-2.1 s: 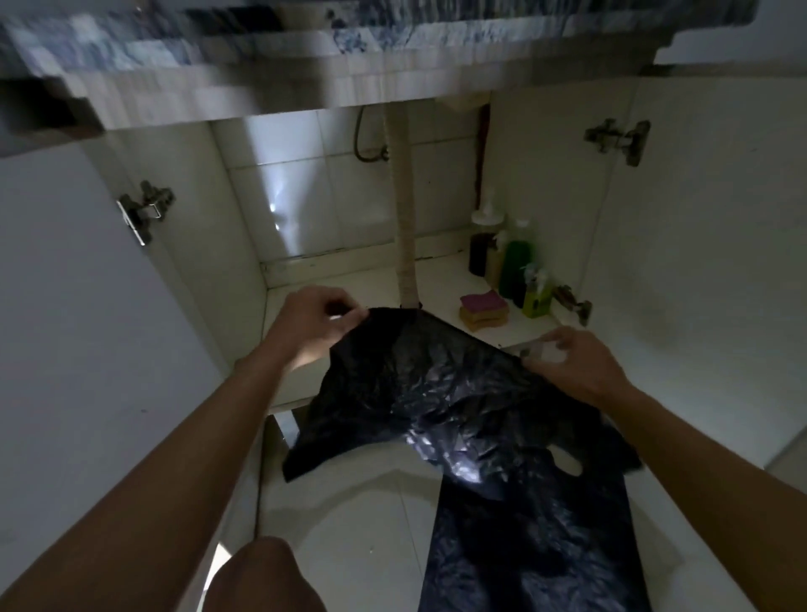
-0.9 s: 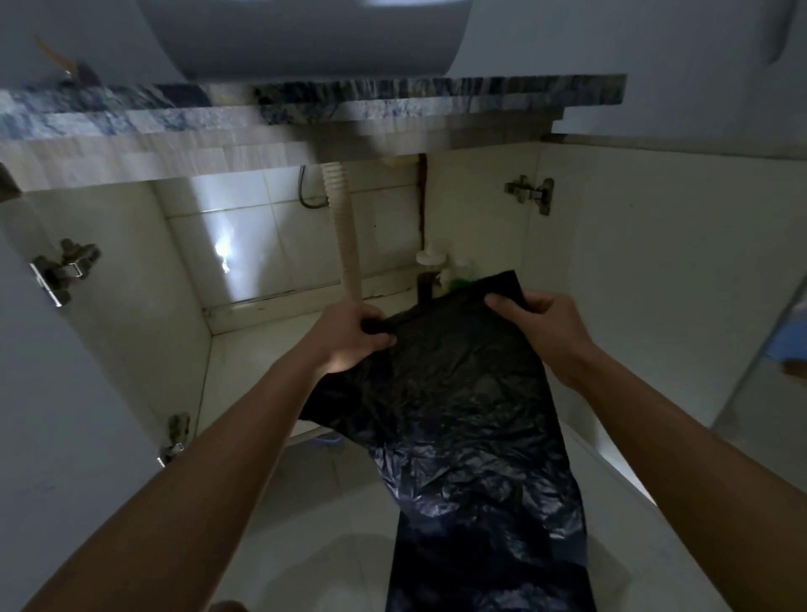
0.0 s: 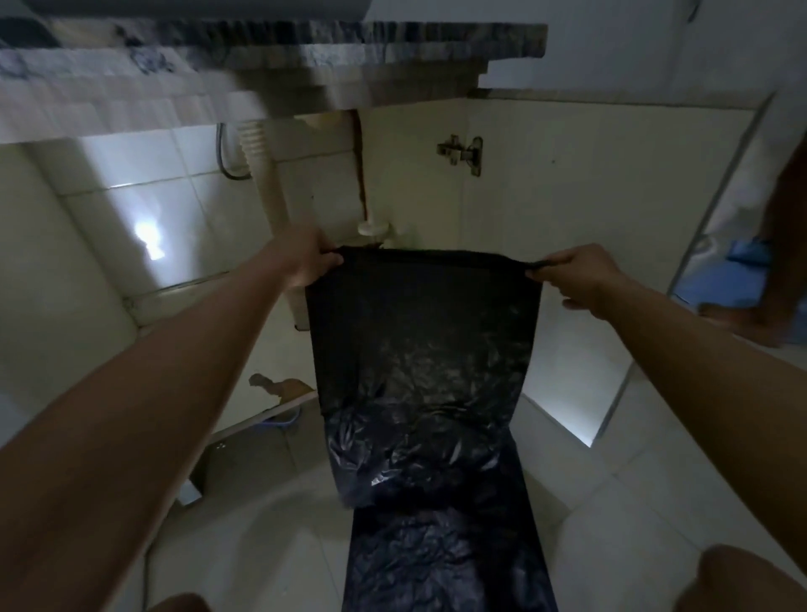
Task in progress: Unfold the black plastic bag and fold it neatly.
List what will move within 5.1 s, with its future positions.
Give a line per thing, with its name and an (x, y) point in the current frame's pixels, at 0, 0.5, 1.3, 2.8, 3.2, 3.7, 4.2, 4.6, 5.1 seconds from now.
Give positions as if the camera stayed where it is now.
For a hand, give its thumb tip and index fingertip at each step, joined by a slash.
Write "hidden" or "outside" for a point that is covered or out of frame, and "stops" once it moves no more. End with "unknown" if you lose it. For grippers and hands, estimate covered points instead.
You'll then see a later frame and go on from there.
crinkled black plastic bag: (422, 366) (448, 313) (451, 471) outside outside (452, 601) (455, 600) (451, 592) (447, 584)
left hand: (341, 254)/(335, 263) (362, 211)/(368, 212) (396, 489)/(394, 487) (420, 500)/(398, 474) (404, 491)/(381, 464) (410, 470)/(386, 446) (437, 513)/(417, 486) (418, 537)/(398, 507) (402, 608)/(384, 567)
right hand: (523, 269)/(530, 267) (585, 252)/(580, 252) (552, 502)/(543, 512) (485, 511)/(493, 484) (477, 500)/(494, 470) (477, 475)/(495, 450) (461, 510)/(474, 482) (470, 546)/(476, 512) outside/(477, 572)

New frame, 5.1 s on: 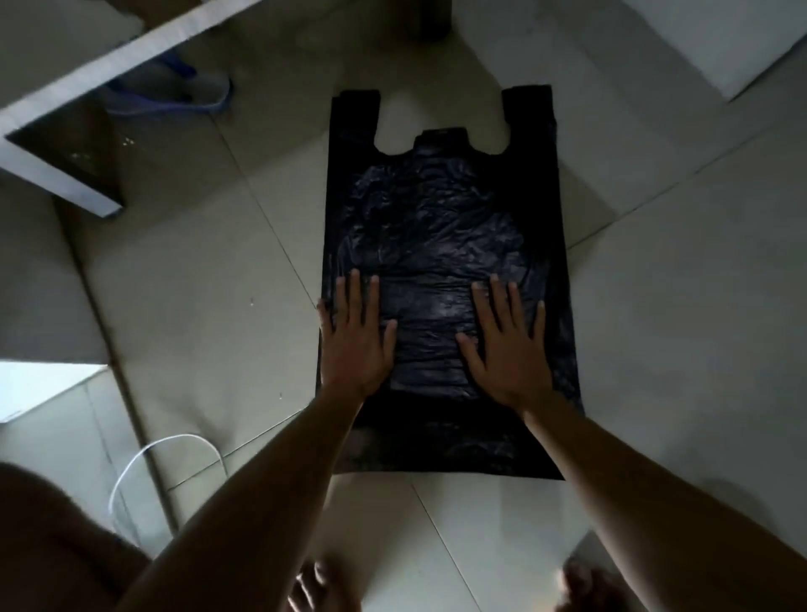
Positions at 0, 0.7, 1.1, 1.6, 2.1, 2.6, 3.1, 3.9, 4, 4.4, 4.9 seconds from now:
crinkled black plastic bag: (444, 297) (446, 297) (444, 299) (442, 303) (444, 306) (445, 308) (443, 304) (445, 308) (448, 330) (447, 418) (438, 356)
stack of flat black plastic bags: hidden hidden hidden hidden hidden hidden hidden hidden hidden (453, 534) (435, 368)
left hand: (388, 318)/(366, 280) (424, 392)/(405, 338) (438, 438)/(436, 372) (422, 497)/(423, 423) (411, 462)/(412, 425) (407, 449)/(408, 417) (411, 439)/(409, 409) (394, 434)/(404, 419) (394, 464)/(404, 443) (374, 473)/(371, 431) (337, 269)/(330, 267)
right hand: (463, 332)/(482, 285) (457, 403)/(464, 344) (470, 431)/(468, 366) (474, 488)/(467, 411) (485, 453)/(481, 429) (475, 479)/(474, 425) (478, 477)/(479, 427) (505, 426)/(536, 437) (510, 447)/(543, 459) (530, 471)/(534, 441) (538, 273)/(540, 241)

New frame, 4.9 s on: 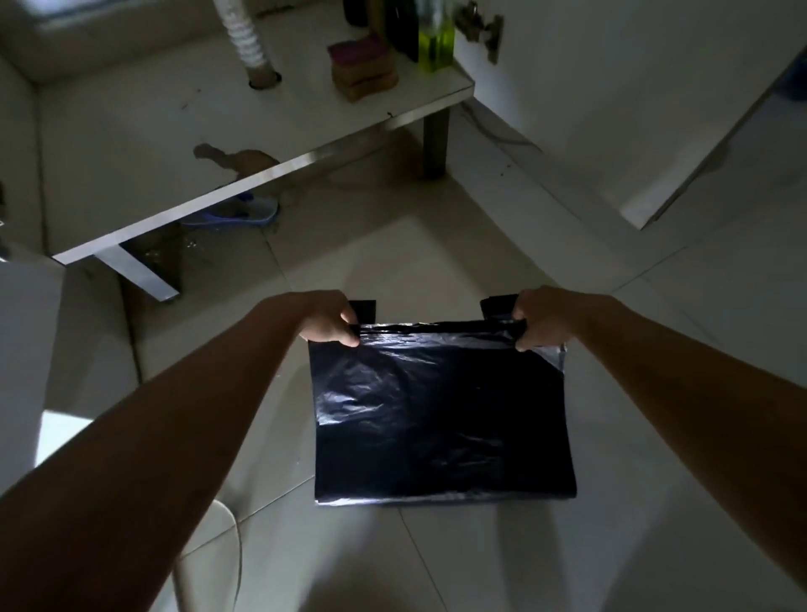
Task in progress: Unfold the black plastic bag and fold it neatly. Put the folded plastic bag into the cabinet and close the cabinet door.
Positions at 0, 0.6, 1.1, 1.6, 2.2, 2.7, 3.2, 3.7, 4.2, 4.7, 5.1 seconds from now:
crinkled black plastic bag: (441, 416) (438, 361) (436, 367) (433, 370) (433, 373) (407, 370) (369, 383) (370, 379) (367, 337) (318, 148) outside
stack of flat black plastic bags: (441, 416) (438, 361) (436, 367) (433, 370) (433, 373) (407, 370) (369, 383) (370, 379) (367, 337) (318, 148) outside
left hand: (360, 343)/(354, 341) (364, 294)/(355, 268) (408, 378)/(381, 344) (456, 397)/(434, 362) (436, 395)/(423, 361) (412, 393)/(401, 359) (310, 384)/(313, 366) (351, 373)/(327, 352) (348, 337)/(356, 376) (253, 144)/(267, 158) outside
right hand: (519, 347)/(519, 323) (482, 307)/(488, 271) (473, 377)/(493, 345) (521, 404)/(558, 420) (519, 406)/(524, 410) (451, 386)/(459, 355) (314, 469)/(331, 409) (394, 390)/(409, 392) (395, 329)/(393, 327) (367, 130)/(351, 144) outside

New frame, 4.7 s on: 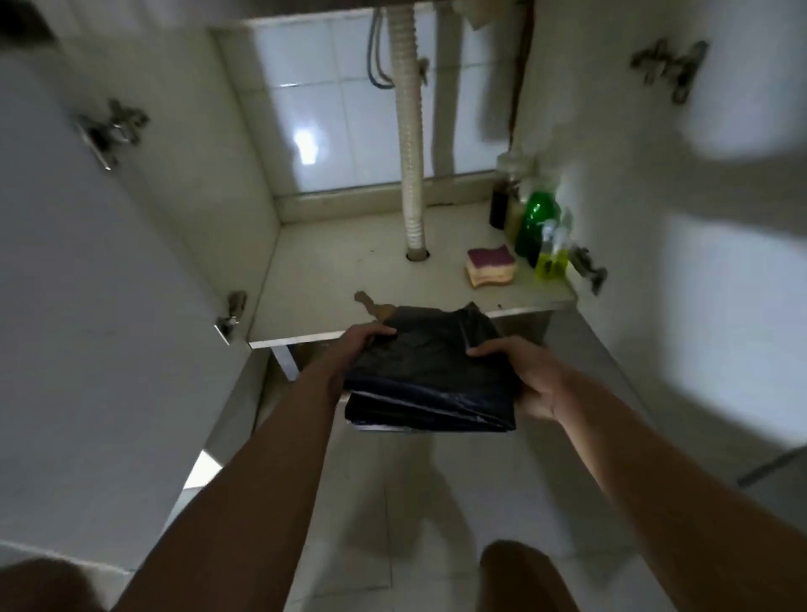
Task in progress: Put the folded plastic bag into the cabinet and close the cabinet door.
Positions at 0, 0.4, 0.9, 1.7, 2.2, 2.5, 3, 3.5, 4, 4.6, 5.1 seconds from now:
crinkled black plastic bag: (431, 368) (350, 246) (347, 274) (362, 267) stops
stack of flat black plastic bags: (431, 368) (350, 246) (347, 274) (362, 267) stops
light wood cabinet door: (719, 252) (719, 252) (719, 252) (719, 252) (719, 252) (800, 256) (707, 275) (563, 193) (544, 170) (538, 178) (538, 178)
left hand: (394, 337)/(399, 346) (321, 215)/(328, 227) (324, 280)/(317, 273) (403, 210)/(398, 197) outside outside outside (456, 99)/outside (424, 111)/(410, 22) (418, 136)/(393, 56) outside
right hand: (467, 360)/(455, 357) (377, 232)/(373, 234) (375, 280)/(380, 281) (506, 235)/(500, 215) outside outside (794, 276)/outside (459, 245)/(489, 149) (451, 223)/(447, 146) (426, 246)/(416, 189) outside

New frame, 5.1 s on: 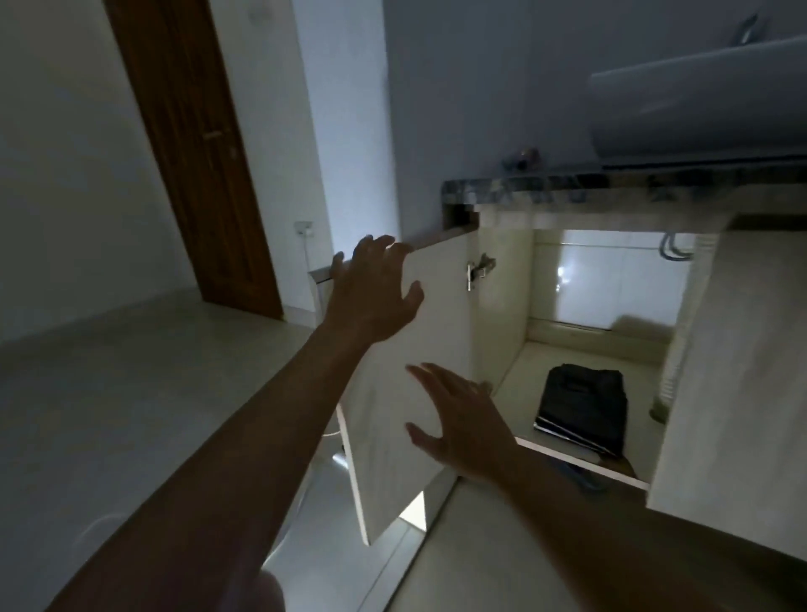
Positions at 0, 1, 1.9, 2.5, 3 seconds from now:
light wood cabinet door: (403, 366) (538, 373) (561, 335) stops
left hand: (419, 282)/(405, 244) (640, 310)/(624, 255) (660, 283)/(671, 229) (640, 283)/(658, 230) (635, 293)/(652, 239)
right hand: (406, 421)/(413, 360) (620, 394)/(626, 376) (649, 395)/(690, 345) (640, 405)/(681, 346) (690, 406)/(689, 342)

